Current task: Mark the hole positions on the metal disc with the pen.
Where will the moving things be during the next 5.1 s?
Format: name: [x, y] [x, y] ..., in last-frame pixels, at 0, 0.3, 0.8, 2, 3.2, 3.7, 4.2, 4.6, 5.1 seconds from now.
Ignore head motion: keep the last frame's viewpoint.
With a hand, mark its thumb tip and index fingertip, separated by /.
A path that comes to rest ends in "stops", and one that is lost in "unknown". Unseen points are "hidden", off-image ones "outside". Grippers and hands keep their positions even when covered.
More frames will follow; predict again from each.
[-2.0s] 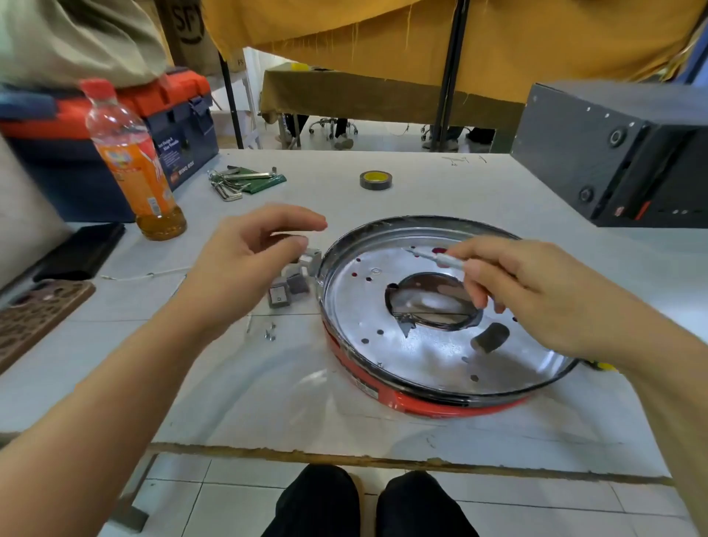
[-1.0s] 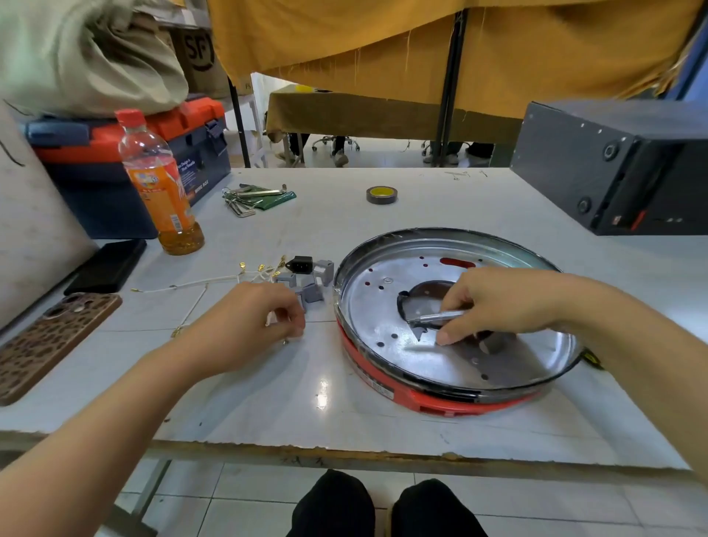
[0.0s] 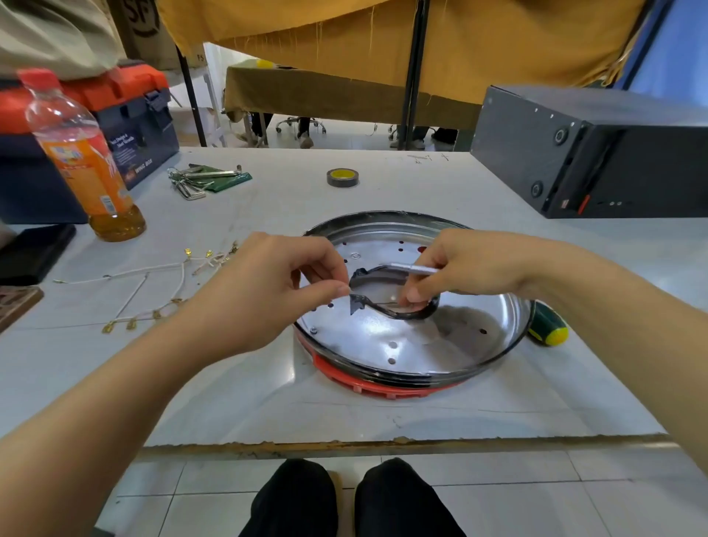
round perforated metal disc: [407, 295] [408, 296] [413, 302] [406, 302] [407, 292] [407, 292] [407, 293] [405, 296] [399, 283]
silver pen-shaped screwdriver: [425, 270] [403, 287] [393, 287] [411, 294] [426, 228] [443, 245] [436, 250] [420, 281] [402, 277]
red plastic ring base: [398, 344] [398, 344] [398, 344] [398, 344] [398, 344] hidden hidden hidden [392, 327]
small silver screw: [352, 293] [358, 298] hidden hidden [390, 257] [417, 276] [413, 280] hidden hidden
left hand: [351, 283]/[349, 287] [356, 294]/[363, 298] [353, 297]/[360, 298] [406, 344]/[384, 349] [388, 265]/[384, 252] unknown
right hand: [399, 296]/[399, 305] [393, 320]/[407, 319] [377, 323]/[399, 315] [384, 319]/[403, 323] [386, 265]/[391, 259] [410, 270]/[417, 277] [406, 274]/[414, 281] [404, 290]/[411, 298] [387, 289]/[403, 298]

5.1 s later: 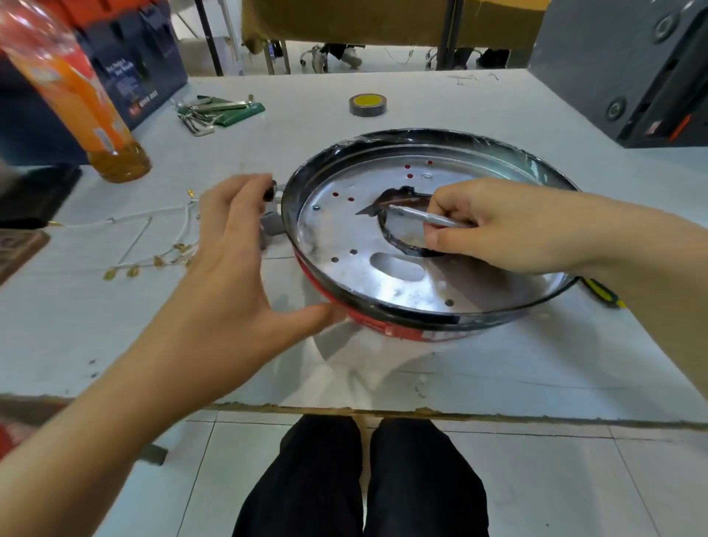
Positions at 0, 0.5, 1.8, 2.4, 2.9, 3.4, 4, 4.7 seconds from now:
round perforated metal disc: [429, 227] [430, 222] [453, 264] [457, 266] [459, 263] stops
silver pen-shaped screwdriver: [434, 219] [432, 215] [418, 262] [426, 256] [430, 251] [427, 250] [424, 251] [404, 225]
red plastic ring base: [418, 281] [411, 279] hidden [418, 299] [420, 297] [420, 297] [419, 294] [425, 307]
left hand: [372, 314]/[298, 171] [358, 327]/[362, 340] [306, 273]/[337, 272] [309, 275]/[337, 282] [338, 273]/[343, 289] [307, 290]/[304, 286] [320, 282]/[347, 274] [308, 250]/[306, 263]
right hand: [413, 234]/[433, 245] [415, 233]/[430, 246] [398, 270]/[409, 283] [409, 268]/[420, 276] [409, 264]/[426, 271] [407, 261]/[425, 269] [399, 262]/[419, 270] [377, 247]/[385, 258]

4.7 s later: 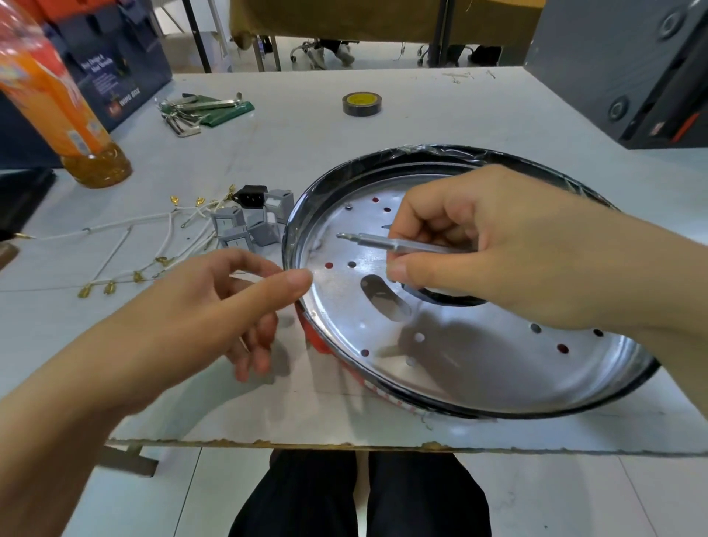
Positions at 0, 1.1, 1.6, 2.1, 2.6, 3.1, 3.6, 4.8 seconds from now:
silver pen-shaped screwdriver: [412, 246] [404, 199] [428, 249] [432, 246] [433, 244] [433, 237] [478, 200] [394, 267]
small silver screw: hidden [383, 225] [368, 349] [365, 353] stops
left hand: [304, 280]/[301, 283] [395, 248]/[384, 230] [368, 351]/[374, 345] [360, 354]/[366, 351] [372, 348]/[376, 350] [380, 354]/[378, 352] [362, 341]/[379, 332] [348, 409]/[407, 314]
right hand: [382, 271]/[389, 281] [373, 222]/[409, 242] [421, 250]/[406, 277] [425, 247]/[407, 271] [426, 247]/[407, 269] [432, 235]/[419, 230] [438, 237]/[411, 237] [356, 319]/[386, 298]

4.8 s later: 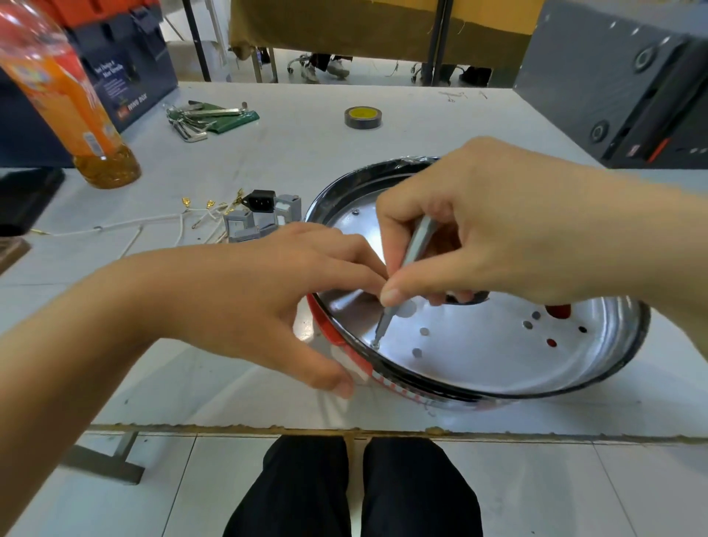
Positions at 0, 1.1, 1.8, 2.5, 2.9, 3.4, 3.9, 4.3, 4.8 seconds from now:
silver pen-shaped screwdriver: [409, 261] [403, 268] [393, 276] [402, 257] [429, 203] [402, 299] [396, 312] [388, 326] [395, 314]
left hand: [363, 390]/[413, 308] [373, 362]/[415, 304] [380, 360]/[415, 291] [378, 363]/[409, 288] [377, 373]/[411, 295] [379, 375]/[405, 304] [377, 356]/[399, 303] [374, 356]/[390, 308] [377, 357]/[389, 308]
right hand: [378, 304]/[400, 290] [354, 301]/[360, 299] [338, 275]/[401, 282] [386, 271]/[381, 274] [408, 243]/[395, 276] [370, 341]/[376, 341] [368, 332]/[384, 336] [369, 331]/[371, 341] [377, 336]/[395, 335]

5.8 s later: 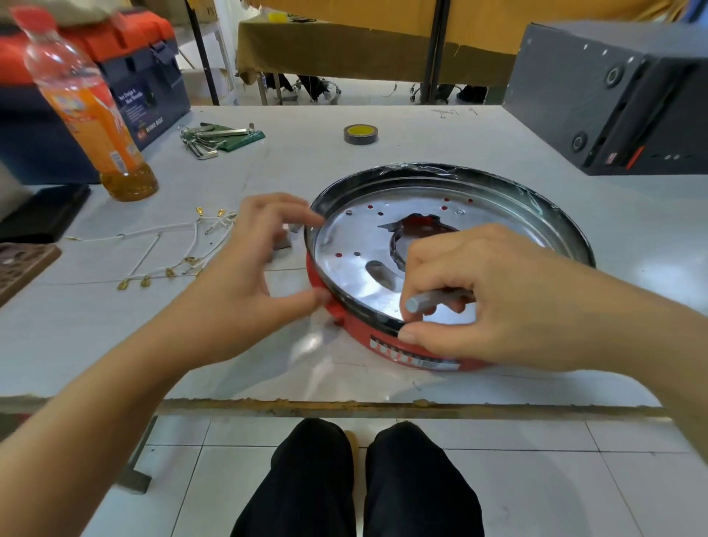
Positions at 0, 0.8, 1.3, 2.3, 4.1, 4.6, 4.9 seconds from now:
round perforated metal disc: [447, 255] [446, 233] [436, 247] [428, 255] [428, 243] [430, 249] [427, 249]
silver pen-shaped screwdriver: [440, 297] [475, 273] [418, 297] [434, 253] [425, 291] [405, 259] [395, 264]
red plastic ring base: [431, 303] [412, 288] [412, 293] [414, 300] stops
small silver screw: hidden hidden hidden [352, 311] hidden [373, 299] [364, 304]
left hand: [341, 292]/[332, 228] [319, 290]/[310, 267] [322, 297]/[315, 271] [301, 216]/[307, 218] [368, 264]/[387, 278] [352, 267]/[386, 279] [347, 264]/[373, 277]
right hand: [395, 335]/[417, 336] [427, 298]/[450, 308] [379, 314]/[405, 324] [392, 276]/[372, 292] [382, 352]/[406, 338] [373, 301]/[368, 295] [364, 300]/[354, 299]

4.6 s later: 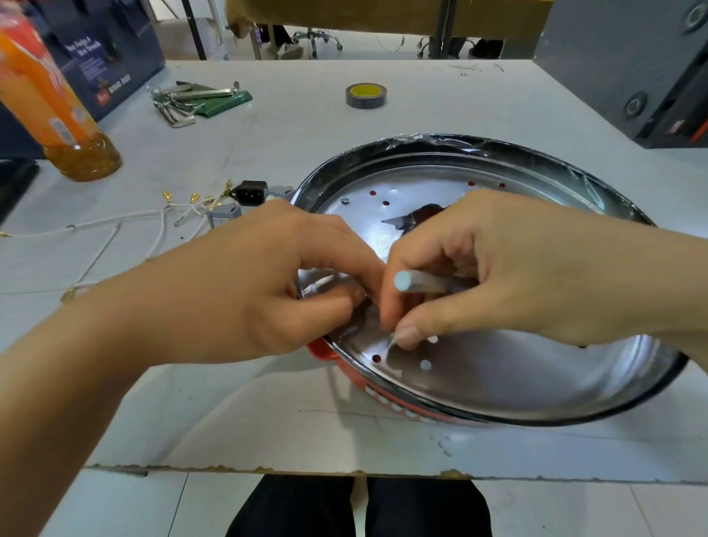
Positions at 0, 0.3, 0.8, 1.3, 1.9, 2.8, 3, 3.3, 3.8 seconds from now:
silver pen-shaped screwdriver: [437, 285] [421, 291] [417, 298] [417, 310] [412, 326] [483, 229] [439, 243] [421, 267] [420, 267]
small silver screw: [391, 343] [377, 349] [374, 356] hidden hidden [374, 358] stops
left hand: [360, 292]/[407, 307] [352, 289]/[388, 304] [348, 288]/[384, 288] [350, 285]/[380, 287] [351, 291]/[373, 321] [353, 291]/[371, 318] [354, 289]/[385, 313] [346, 289]/[376, 316] [352, 288]/[379, 312]
right hand: [389, 343]/[382, 338] [376, 340]/[363, 342] [362, 354]/[359, 358] [363, 360]/[361, 372] [373, 345]/[371, 374] [428, 124]/[440, 265] [403, 178]/[409, 283] [369, 227]/[388, 304] [380, 225]/[391, 298]

